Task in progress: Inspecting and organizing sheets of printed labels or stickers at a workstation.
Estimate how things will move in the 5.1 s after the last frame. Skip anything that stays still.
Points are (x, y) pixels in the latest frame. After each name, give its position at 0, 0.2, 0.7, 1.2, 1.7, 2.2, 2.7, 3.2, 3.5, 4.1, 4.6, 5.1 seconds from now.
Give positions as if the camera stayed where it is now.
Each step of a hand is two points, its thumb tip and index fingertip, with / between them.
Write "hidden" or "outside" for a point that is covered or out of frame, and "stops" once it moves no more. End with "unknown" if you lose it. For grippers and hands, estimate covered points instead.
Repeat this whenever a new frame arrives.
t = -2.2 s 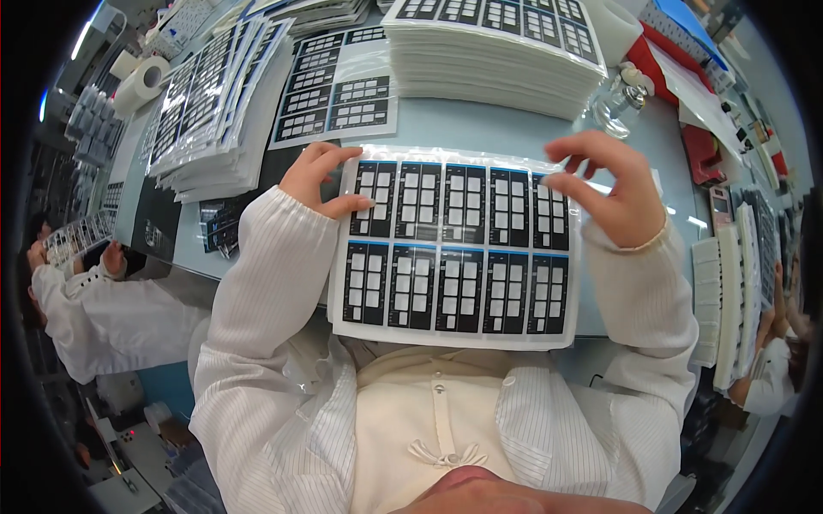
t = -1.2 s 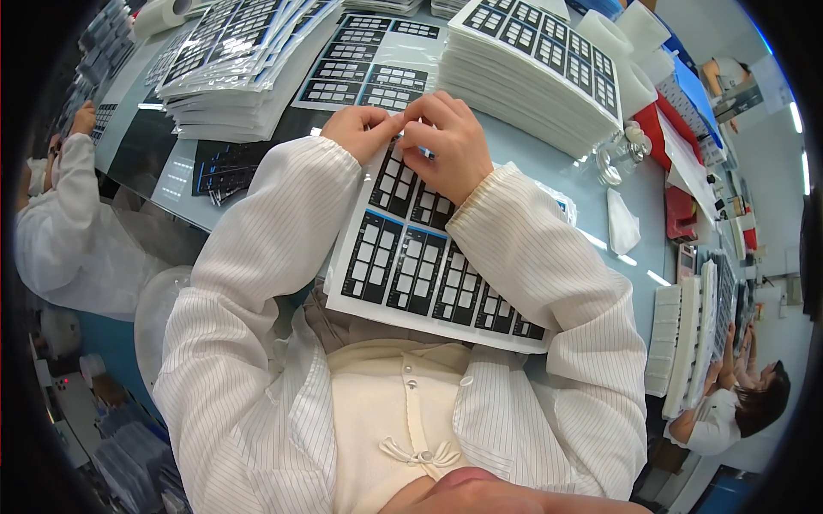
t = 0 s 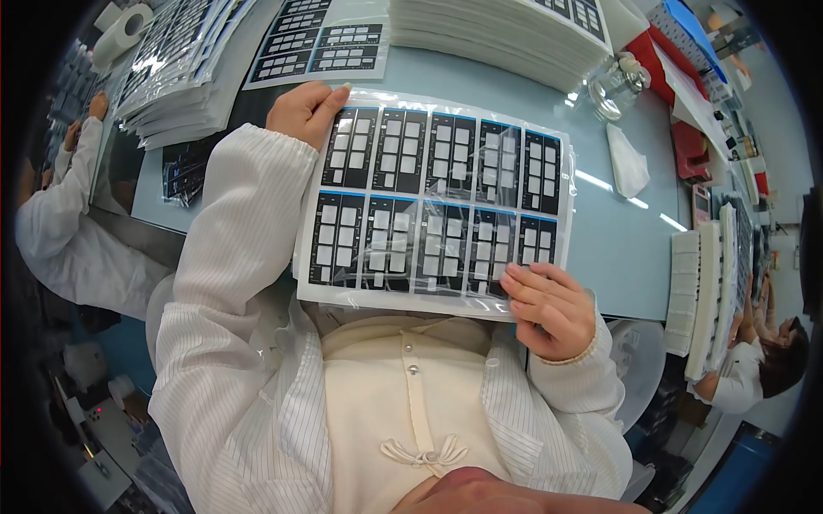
sheet of black and blue printed labels: (440, 203) (438, 204) (433, 215) (422, 195) (429, 191) (429, 191) (429, 191) (429, 191) (446, 197) (447, 194) (439, 204) (436, 199)
clear protective plastic film: (465, 231) (478, 248) (543, 291) (586, 353) (724, 353) (60, 348) (195, 362) hidden hidden hidden hidden hidden
left hand: (342, 90)/(333, 113) (341, 90)/(331, 115) (340, 95)/(324, 116) (326, 87)/(309, 107) (300, 54)/(314, 55) (142, 160)/(135, 107) (167, 375)/(159, 390) (112, 319)/(112, 316) (257, 158)/(252, 159) (309, 162)/(294, 168) (316, 159)/(300, 164) (314, 150)/(303, 161)
right hand: (522, 302)/(524, 305) (562, 321)/(563, 319) (631, 342)/(635, 338) (651, 408)/(654, 396) (763, 357)/(795, 297) unknown

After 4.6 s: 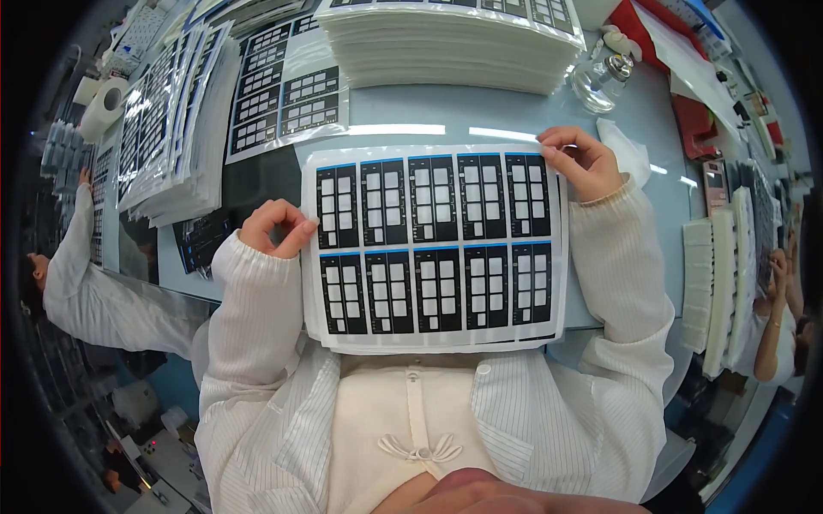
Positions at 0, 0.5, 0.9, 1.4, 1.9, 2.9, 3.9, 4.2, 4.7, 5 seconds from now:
sheet of black and blue printed labels: (436, 247) (432, 242) (435, 239) (432, 244) (429, 252) (431, 277) (440, 265) (439, 264) (438, 267) (438, 271)
left hand: (311, 226)/(298, 233) (307, 219)/(300, 229) (312, 212)/(306, 223) (306, 210)/(297, 227) (298, 229)/(293, 244) (303, 251)/(294, 264) (304, 245)/(300, 263) (301, 246)/(298, 264) (292, 251)/(289, 266) (289, 254)/(290, 265)
right hand: (547, 153)/(545, 148) (542, 144)/(538, 140) (549, 144)/(547, 137) (551, 162)/(544, 144) (558, 223)/(555, 232) (566, 232)/(567, 248) (575, 225)/(579, 242) (577, 224)/(578, 240) (577, 230)/(575, 242) (576, 230)/(571, 241)

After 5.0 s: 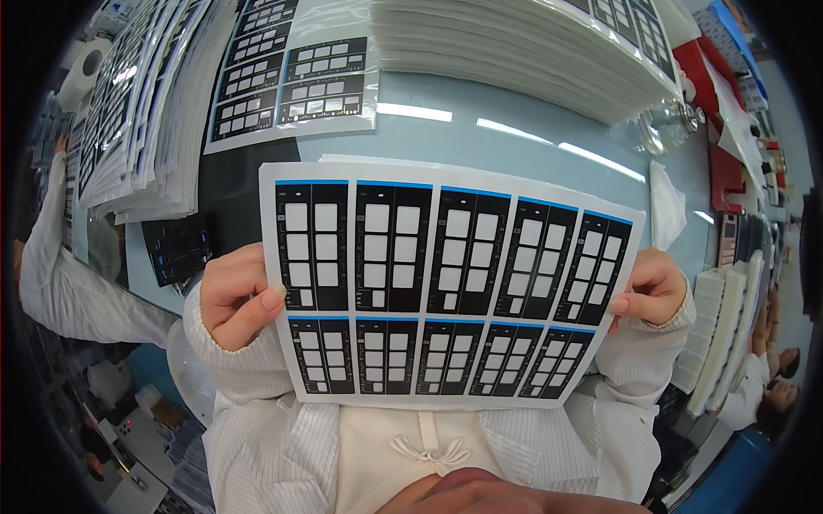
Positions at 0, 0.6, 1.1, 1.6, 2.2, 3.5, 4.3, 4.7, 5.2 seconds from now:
left hand: (274, 299)/(275, 305) (270, 304)/(276, 301) (269, 305)/(270, 303) (268, 287)/(268, 295) (264, 276)/(265, 290) (261, 281)/(263, 294) (264, 282)/(264, 294) (268, 281)/(265, 295) (272, 277)/(267, 293)
right hand: (619, 304)/(609, 311) (613, 311)/(605, 312) (613, 313)/(606, 316) (607, 300)/(600, 310) (604, 291)/(599, 304) (603, 293)/(598, 305) (607, 291)/(604, 304) (610, 287)/(606, 303) (611, 283)/(605, 301)

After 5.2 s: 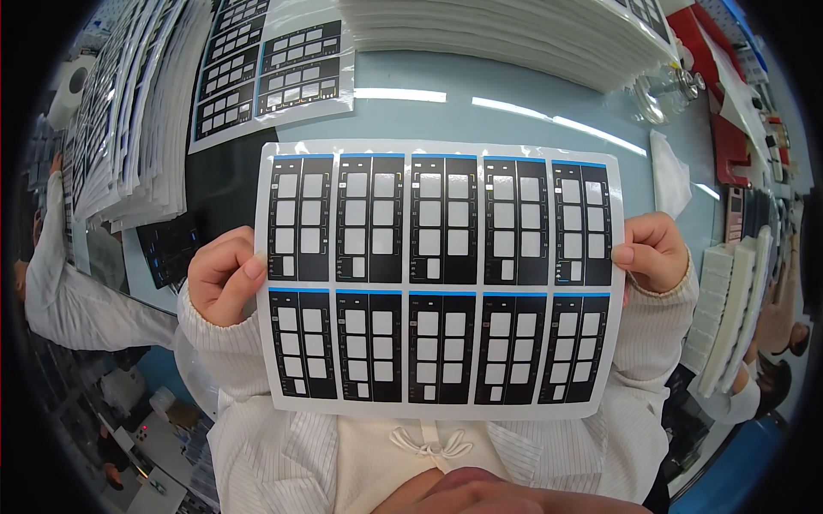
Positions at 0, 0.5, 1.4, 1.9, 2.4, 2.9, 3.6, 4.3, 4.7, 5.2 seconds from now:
left hand: (257, 264)/(255, 282) (263, 267)/(260, 281) (266, 271)/(259, 283) (271, 272)/(264, 286) (299, 267)/(274, 288) (279, 244)/(261, 229) (286, 251)/(279, 248) (276, 255)/(263, 259) (279, 278)/(268, 280) (276, 316)/(271, 314)
right hand: (619, 248)/(614, 268) (625, 258)/(622, 275) (630, 250)/(621, 267) (631, 251)/(623, 264) (627, 258)/(626, 272) (636, 254)/(632, 271) (635, 258)/(635, 272) (635, 258)/(635, 272) (622, 305)/(615, 293) (618, 309)/(615, 310)

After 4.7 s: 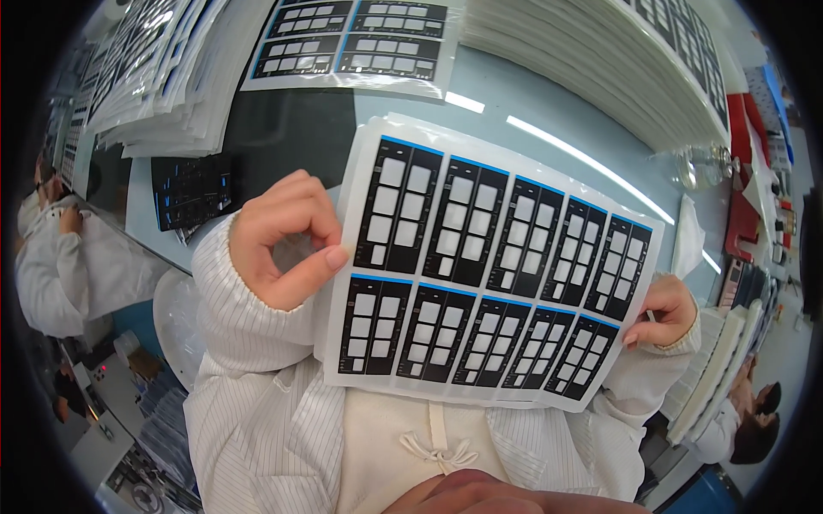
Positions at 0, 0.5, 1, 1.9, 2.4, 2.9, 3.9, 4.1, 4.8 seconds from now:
sheet of black and blue printed labels: (504, 296) (505, 292) (508, 281) (508, 279) (509, 263) (518, 262) (512, 251) stops
left hand: (339, 251)/(323, 251) (326, 291)/(314, 286) (317, 278)/(313, 282) (305, 274)/(292, 275) (297, 249)/(294, 259) (287, 237)/(280, 249) (296, 221)/(293, 239) (301, 226)/(300, 241) (306, 219)/(296, 237)
right hand: (628, 337)/(624, 326) (627, 339)/(623, 340) (629, 328)/(628, 337) (633, 330)/(634, 336) (637, 309)/(633, 319) (631, 306)/(633, 320) (633, 297)/(632, 308) stops

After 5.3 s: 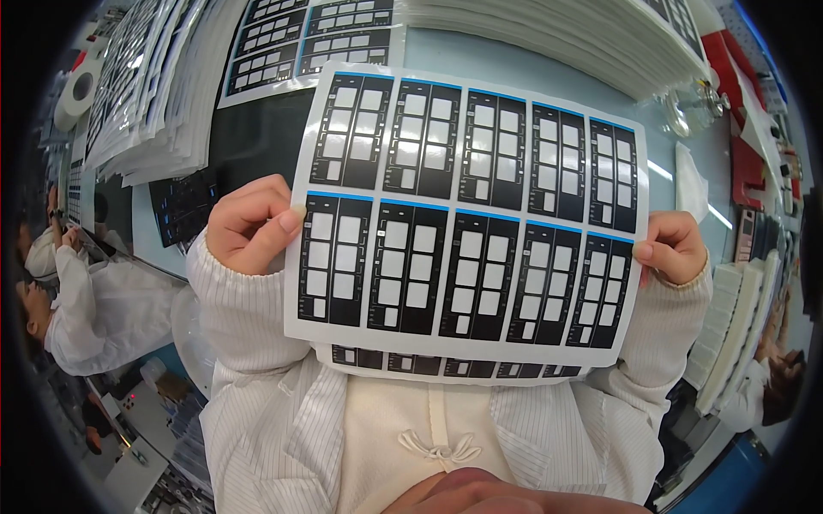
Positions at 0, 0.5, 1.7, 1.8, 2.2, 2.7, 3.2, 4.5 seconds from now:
sheet of black and blue printed labels: (482, 211) (483, 212) (465, 216) (468, 215) (476, 217) (504, 218) outside outside
right hand: (639, 248)/(642, 261) (644, 246)/(647, 261) (647, 245)/(648, 258) (647, 247)/(649, 260) (642, 251)/(644, 263) (644, 255)/(641, 264) (697, 52)/(681, 57) (631, 70)/(653, 49)

